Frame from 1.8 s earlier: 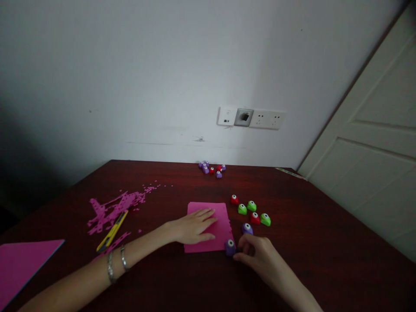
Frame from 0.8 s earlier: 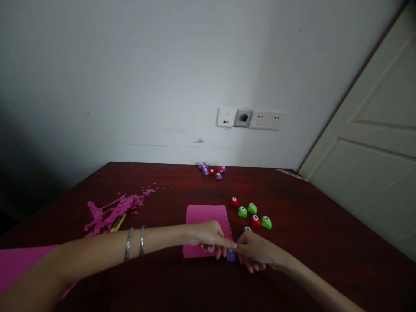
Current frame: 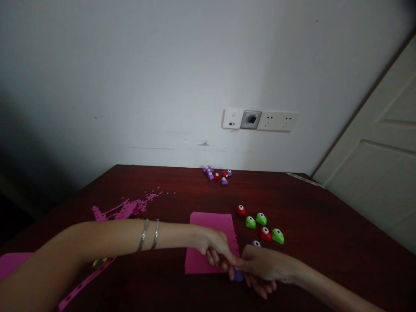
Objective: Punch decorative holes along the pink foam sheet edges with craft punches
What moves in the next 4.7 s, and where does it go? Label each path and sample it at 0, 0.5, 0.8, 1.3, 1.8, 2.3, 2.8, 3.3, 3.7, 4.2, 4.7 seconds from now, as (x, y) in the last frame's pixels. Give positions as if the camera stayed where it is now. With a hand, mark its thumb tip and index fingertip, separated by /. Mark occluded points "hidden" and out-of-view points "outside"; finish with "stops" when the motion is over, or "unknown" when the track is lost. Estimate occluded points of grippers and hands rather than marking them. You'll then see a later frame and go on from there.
purple craft punch: (239, 275) (238, 275) (238, 276) (238, 278) (236, 275) (238, 266) (242, 274) (286, 248) (283, 250) stops
left hand: (245, 275)/(231, 278) (245, 277)/(229, 281) (248, 281)/(230, 282) (233, 263)/(225, 255) (218, 286)/(222, 237) (217, 280)/(221, 232) (216, 274)/(221, 229) unknown
right hand: (226, 257)/(248, 287) (225, 259)/(249, 287) (225, 260)/(247, 288) (235, 267)/(249, 285) (234, 274)/(244, 284) (238, 271)/(243, 276) (243, 277)/(249, 287) (282, 248)/(291, 261) (278, 251)/(288, 264) (291, 231)/(304, 251) (291, 233)/(302, 249)

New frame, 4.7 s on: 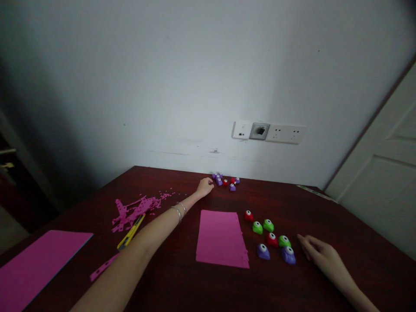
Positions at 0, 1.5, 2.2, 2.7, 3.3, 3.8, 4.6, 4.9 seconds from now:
purple craft punch: (219, 181) (223, 187) (225, 211) (230, 217) (233, 218) (234, 220) (252, 253) (251, 255)
left hand: (213, 186)/(213, 183) (224, 191)/(222, 188) (227, 217)/(225, 211) (232, 223)/(229, 217) (231, 225)/(230, 219) (234, 229)/(231, 220) (226, 265)/(231, 237) (225, 264)/(230, 237)
right hand: (297, 238)/(308, 254) (298, 236)/(310, 253) (299, 232)/(307, 250) (232, 222)/(236, 231) (230, 219)/(236, 234) (233, 222)/(237, 234) (250, 258)/(255, 271) (250, 260)/(252, 270)

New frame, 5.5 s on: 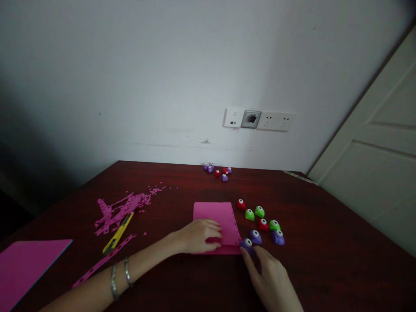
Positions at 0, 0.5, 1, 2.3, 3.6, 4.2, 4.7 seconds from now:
purple craft punch: (247, 245) (243, 248) (243, 249) (246, 247) (246, 247) (247, 246) (247, 236)
pink sheet with punched edge: (215, 225) (215, 226) (215, 226) (214, 227) (215, 228) (212, 216) (218, 207)
left hand: (220, 247)/(224, 242) (220, 246)/(224, 244) (220, 246)/(224, 245) (210, 221)/(204, 199) (205, 220)/(202, 204) (205, 198)/(203, 197) (205, 189)/(203, 189)
right hand: (244, 250)/(248, 262) (241, 253)/(245, 265) (242, 253)/(244, 264) (244, 250)/(248, 265) (244, 251)/(247, 265) (246, 250)/(247, 262) (244, 243)/(245, 246)

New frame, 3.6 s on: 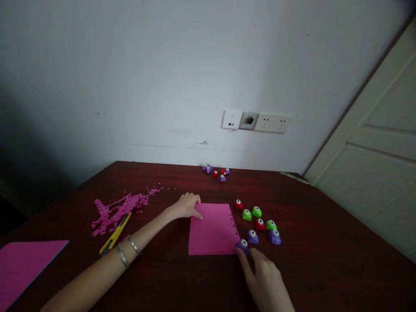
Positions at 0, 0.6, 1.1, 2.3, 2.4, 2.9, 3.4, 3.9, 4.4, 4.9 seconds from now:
purple craft punch: (242, 246) (244, 245) (244, 236) (241, 238) (238, 239) (233, 243) (230, 244) stops
pink sheet with punched edge: (213, 228) (209, 217) (215, 207) (217, 212) (216, 213) (213, 222) (211, 228) stops
left hand: (203, 221)/(199, 205) (203, 198)/(201, 197) (203, 189)/(201, 189) (206, 194)/(203, 194) (206, 195)/(203, 195) (206, 202)/(203, 203) (207, 223)/(211, 204) (209, 247)/(217, 218) unknown
right hand: (240, 250)/(244, 264) (243, 249)/(244, 262) (241, 242)/(242, 245) (237, 243)/(241, 252) (235, 243)/(240, 255) (231, 247)/(235, 256) (230, 249)/(234, 254) (232, 253)/(235, 256) stops

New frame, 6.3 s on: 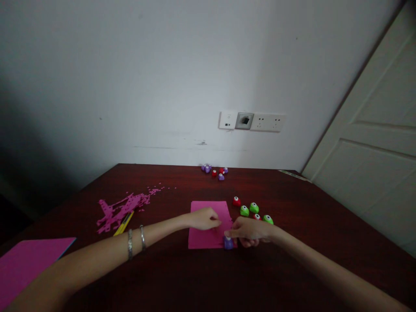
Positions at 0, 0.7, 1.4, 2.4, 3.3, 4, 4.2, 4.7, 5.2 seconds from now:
purple craft punch: (228, 243) (228, 243) (227, 242) (228, 243) (228, 241) (236, 242) (251, 198) (246, 195) (246, 195)
left hand: (220, 223)/(215, 231) (222, 223)/(216, 232) (236, 238)/(219, 244) (232, 234)/(218, 231) (221, 225)/(217, 217) (220, 225)/(216, 218) (220, 225)/(216, 218) stops
right hand: (224, 233)/(240, 244) (223, 233)/(240, 244) (228, 237)/(236, 246) (226, 233)/(235, 242) (224, 244)/(235, 246) (234, 245)/(241, 252) (246, 199)/(252, 206) (243, 196)/(250, 200) (242, 193)/(251, 198)

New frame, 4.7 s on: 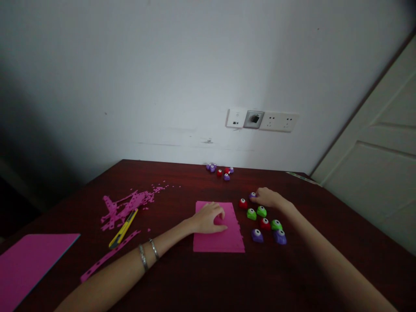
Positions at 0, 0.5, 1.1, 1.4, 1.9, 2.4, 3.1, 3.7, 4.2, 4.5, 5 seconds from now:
purple craft punch: (227, 177) (227, 177) (227, 177) (228, 176) (227, 176) (225, 174) (220, 205) (223, 218) (227, 228) (229, 235) (233, 239)
left hand: (227, 229)/(222, 221) (227, 226)/(222, 221) (221, 191)/(220, 194) (227, 179)/(225, 176) (229, 179)/(225, 175) (228, 177)/(224, 176) (220, 210)/(220, 206) (222, 225)/(224, 219) (226, 235)/(229, 230) (226, 241)/(230, 233) (203, 214)/(202, 202)
right hand: (251, 198)/(258, 203) (249, 195)/(259, 201) (277, 191)/(282, 203) (277, 191)/(283, 202) (278, 191)/(284, 203) (279, 191)/(283, 204) (276, 195)/(281, 206) (252, 209)/(251, 212) (231, 239)/(231, 239) (232, 242)/(233, 244) (236, 245)/(234, 247)

